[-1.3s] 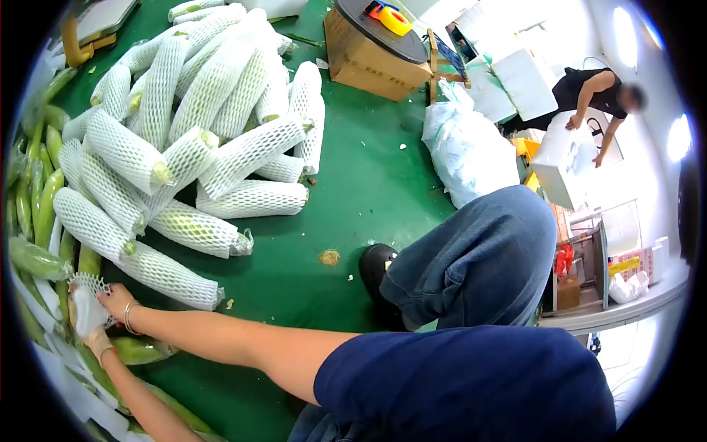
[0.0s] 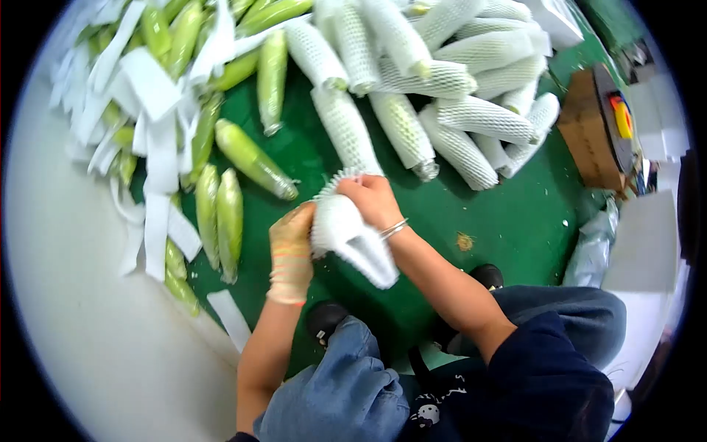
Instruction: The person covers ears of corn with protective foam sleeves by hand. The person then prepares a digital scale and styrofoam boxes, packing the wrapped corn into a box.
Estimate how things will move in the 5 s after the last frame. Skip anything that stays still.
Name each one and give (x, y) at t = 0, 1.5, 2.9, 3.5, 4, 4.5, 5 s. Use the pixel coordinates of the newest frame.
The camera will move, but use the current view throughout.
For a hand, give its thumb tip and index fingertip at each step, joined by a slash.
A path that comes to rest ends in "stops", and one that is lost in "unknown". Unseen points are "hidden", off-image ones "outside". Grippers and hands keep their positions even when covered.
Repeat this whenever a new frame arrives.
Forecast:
white foam net sleeve: (351, 232) (393, 311) (393, 311) (393, 311) (393, 311) (393, 311) (406, 275)
white foam net sleeve: hidden (284, 141) (237, 233) (212, 186) (195, 231) (272, 194) (290, 178)
plastic-wrapped ear of corn: (337, 221) (395, 309) (395, 309) (395, 309) (395, 309) (395, 309) (409, 275)
plastic-wrapped ear of corn: (254, 158) (254, 158) hidden (235, 181) (211, 222) (281, 204) (290, 180)
left hand: (316, 213)/(319, 208) (262, 192)/(268, 183) (276, 242)/(263, 225) (227, 188)/(216, 174) (213, 216)/(216, 199) (265, 210)/(255, 203) (314, 215)/(274, 197)
right hand: (338, 183)/(337, 194) (276, 173)/(273, 166) (247, 161)/(258, 175) (239, 151)/(240, 162) (240, 175)/(243, 183) (302, 189)/(305, 205) (423, 294)/(401, 250)

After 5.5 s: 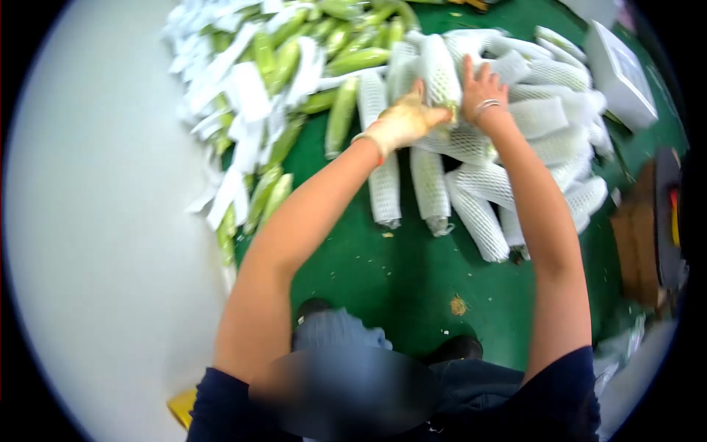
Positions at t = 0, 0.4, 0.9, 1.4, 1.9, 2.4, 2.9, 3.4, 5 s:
white foam net sleeve: (440, 73) (377, 95) (339, 83) stops
white foam net sleeve: hidden hidden (306, 80) (310, 186) (364, 165) (334, 167) (343, 206) (417, 93) (377, 110)
white foam net sleeve: hidden hidden hidden (314, 74) (314, 74) (314, 74) (314, 74) (314, 74) (336, 89)
plastic-wrapped ear of corn: (441, 80) (379, 102) (339, 84) stops
plastic-wrapped ear of corn: (341, 116) (341, 116) (341, 116) (341, 116) (341, 116) (314, 162) (331, 197) (405, 96) (377, 110)
left hand: (443, 123)/(424, 97) (251, 211)/(247, 206) (290, 164)/(284, 152) (294, 143)/(298, 131) (333, 124)/(330, 129) (290, 151)/(295, 150) (308, 163)/(305, 176) (339, 101)/(338, 96) (323, 81)/(322, 84)
right hand: (467, 94)/(470, 56) (379, 99)/(378, 75) (298, 56)/(313, 37) (297, 136)/(302, 133) (339, 147)/(355, 140) (310, 141)/(313, 147) (330, 173)/(326, 179) (388, 102)/(375, 88) (333, 108)/(331, 109)

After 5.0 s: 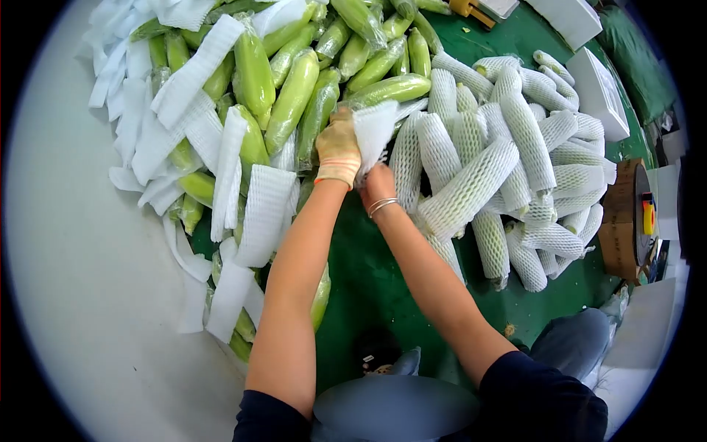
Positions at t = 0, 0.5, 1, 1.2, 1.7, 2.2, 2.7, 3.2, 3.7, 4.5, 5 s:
white foam net sleeve: (373, 133) (325, 305) (297, 190) (364, 135) (502, 140) (562, 183) stops
white foam net sleeve: (411, 108) (411, 108) (411, 108) (411, 108) (413, 112) (415, 115) (407, 114) (376, 108) (350, 296) (520, 144) (552, 126)
white foam net sleeve: (266, 215) (266, 215) (266, 215) (266, 215) (266, 215) (266, 215) (266, 215) (266, 215) (266, 215) (266, 215) (312, 257)
plastic-wrapped ear of corn: hidden (386, 239) (346, 183) (359, 149) (491, 141) (562, 183) stops
plastic-wrapped ear of corn: (389, 91) (389, 91) (389, 91) (389, 91) (389, 91) (389, 91) (389, 91) (389, 91) (376, 267) (513, 143) (555, 131)
left hand: (353, 118)/(344, 121) (361, 254)/(387, 252) (342, 197)/(328, 168) (330, 147)/(334, 145) (423, 117)/(406, 112) (371, 164)/(365, 155) (352, 92)/(358, 88) (368, 109)/(363, 99) (352, 252)/(374, 239) (365, 163)/(363, 158) (234, 277)/(237, 270)
right hand: (367, 158)/(360, 157) (391, 274)/(394, 275) (367, 144)/(367, 163) (369, 137)/(367, 149) (480, 131)/(462, 121) (381, 164)/(355, 134) (360, 92)/(360, 88) (384, 115)/(376, 117) (386, 234)/(379, 244) (474, 161)/(445, 152) (306, 234)/(292, 216)

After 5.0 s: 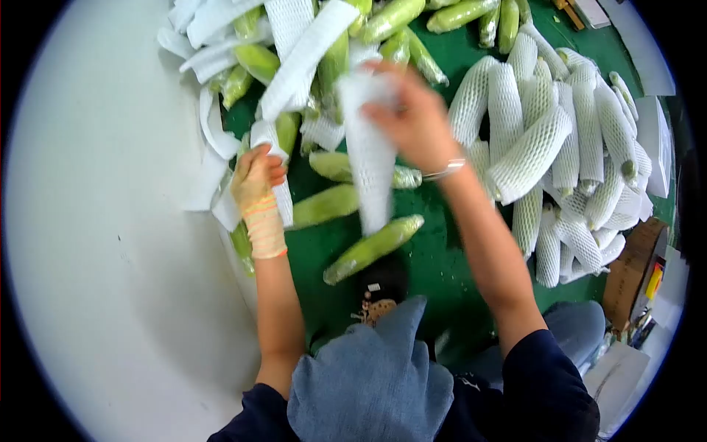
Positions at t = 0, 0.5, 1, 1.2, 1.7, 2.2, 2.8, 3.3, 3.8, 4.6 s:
white foam net sleeve: (370, 144) (476, 216) (402, 228) (389, 233) (401, 243) (617, 141) (519, 228) stops
white foam net sleeve: (307, 57) (307, 57) (307, 57) (307, 57) (307, 57) (328, 30) (399, 221) (414, 172) (416, 234) (377, 264)
plastic-wrapped ear of corn: (373, 249) (373, 249) (382, 256) (376, 261) (394, 255) (614, 141) (519, 228) stops
plastic-wrapped ear of corn: (351, 169) (351, 169) (351, 169) (351, 169) (351, 169) (351, 169) (351, 169) (351, 169) (357, 175) (377, 249)
left hand: (269, 149)/(273, 145) (429, 205)/(427, 194) (390, 206)/(384, 204) (391, 218)/(384, 212) (397, 208)/(392, 211) (355, 40)/(327, 29) (383, 170)/(385, 143) (378, 161)/(377, 155) (393, 195)/(402, 195) (367, 198)/(360, 207)
right hand: (373, 116)/(364, 93) (438, 213)/(431, 206) (430, 219)/(422, 222) (422, 219)/(411, 228) (424, 207)/(420, 212) (578, 147)/(554, 125) (380, 163)/(380, 155) (395, 123)/(404, 129) (408, 198)/(414, 194) (392, 202)/(391, 213)

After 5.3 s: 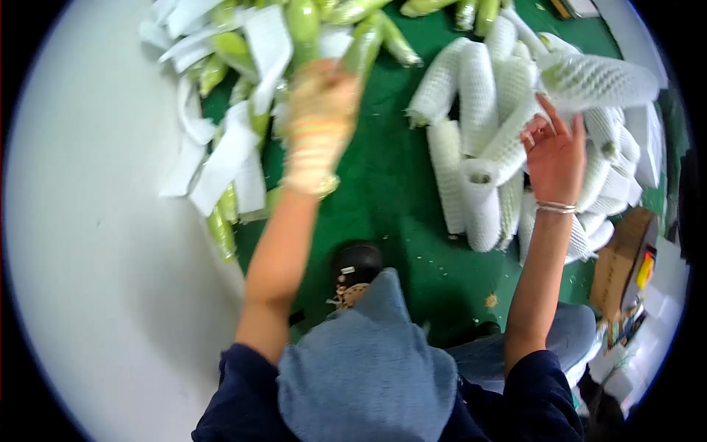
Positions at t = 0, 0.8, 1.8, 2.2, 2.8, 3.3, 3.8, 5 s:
white foam net sleeve: (482, 204) (530, 156) (514, 12) stops
white foam net sleeve: (599, 83) (540, 8) (540, 8) (540, 8) (540, 8) (540, 8) hidden hidden
white foam net sleeve: (222, 168) (222, 168) (356, 237) (337, 209) (331, 233) (484, 103) hidden hidden
plastic-wrapped ear of corn: (482, 204) (530, 156) (514, 12) stops
plastic-wrapped ear of corn: (591, 81) (540, 8) (540, 8) (540, 8) (540, 8) (540, 8) hidden hidden
plastic-wrapped ear of corn: (276, 201) (276, 201) (276, 201) (276, 201) (331, 217) (501, 100) hidden hidden
left hand: (351, 87)/(342, 79) (459, 143)/(461, 135) (310, 201)/(312, 185) (293, 201)/(305, 195) (340, 192)/(340, 200) (488, 132)/(465, 82) (518, 56)/(524, 38) unknown
right hand: (565, 121)/(543, 109) (500, 144)/(502, 134) (316, 192)/(321, 189) (297, 173)/(312, 169) (351, 164)/(361, 174) (458, 125)/(438, 123) (532, 331)/(542, 320) outside

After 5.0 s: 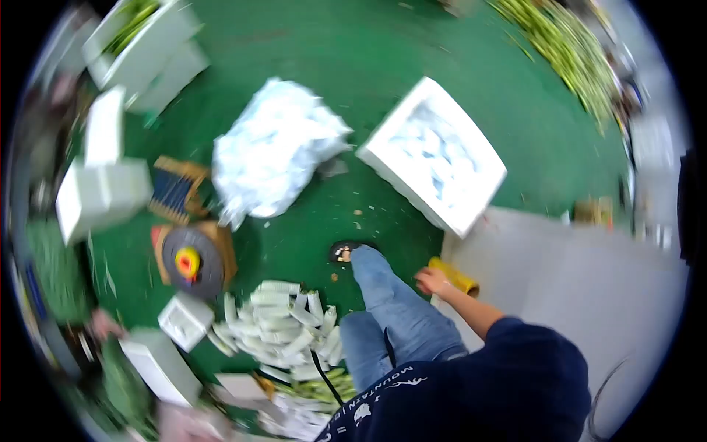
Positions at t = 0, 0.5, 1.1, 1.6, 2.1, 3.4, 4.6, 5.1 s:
large white styrofoam box: (160, 367) (160, 367) (160, 367) (160, 367) (160, 368) (115, 308) (537, 143) outside
left hand: (344, 397)/(347, 397) (370, 393)/(371, 392) (280, 403)/(285, 401) (230, 404)/(233, 403) (171, 379)/(172, 374) (127, 342)/(135, 335) (580, 214)/(604, 154) outside
right hand: (416, 274)/(417, 282) (355, 281)/(361, 281) (239, 267)/(244, 263) (140, 342)/(141, 337) (153, 360)/(152, 360) (137, 434)/(143, 432) (508, 255)/(506, 232) (512, 95)/(509, 115)

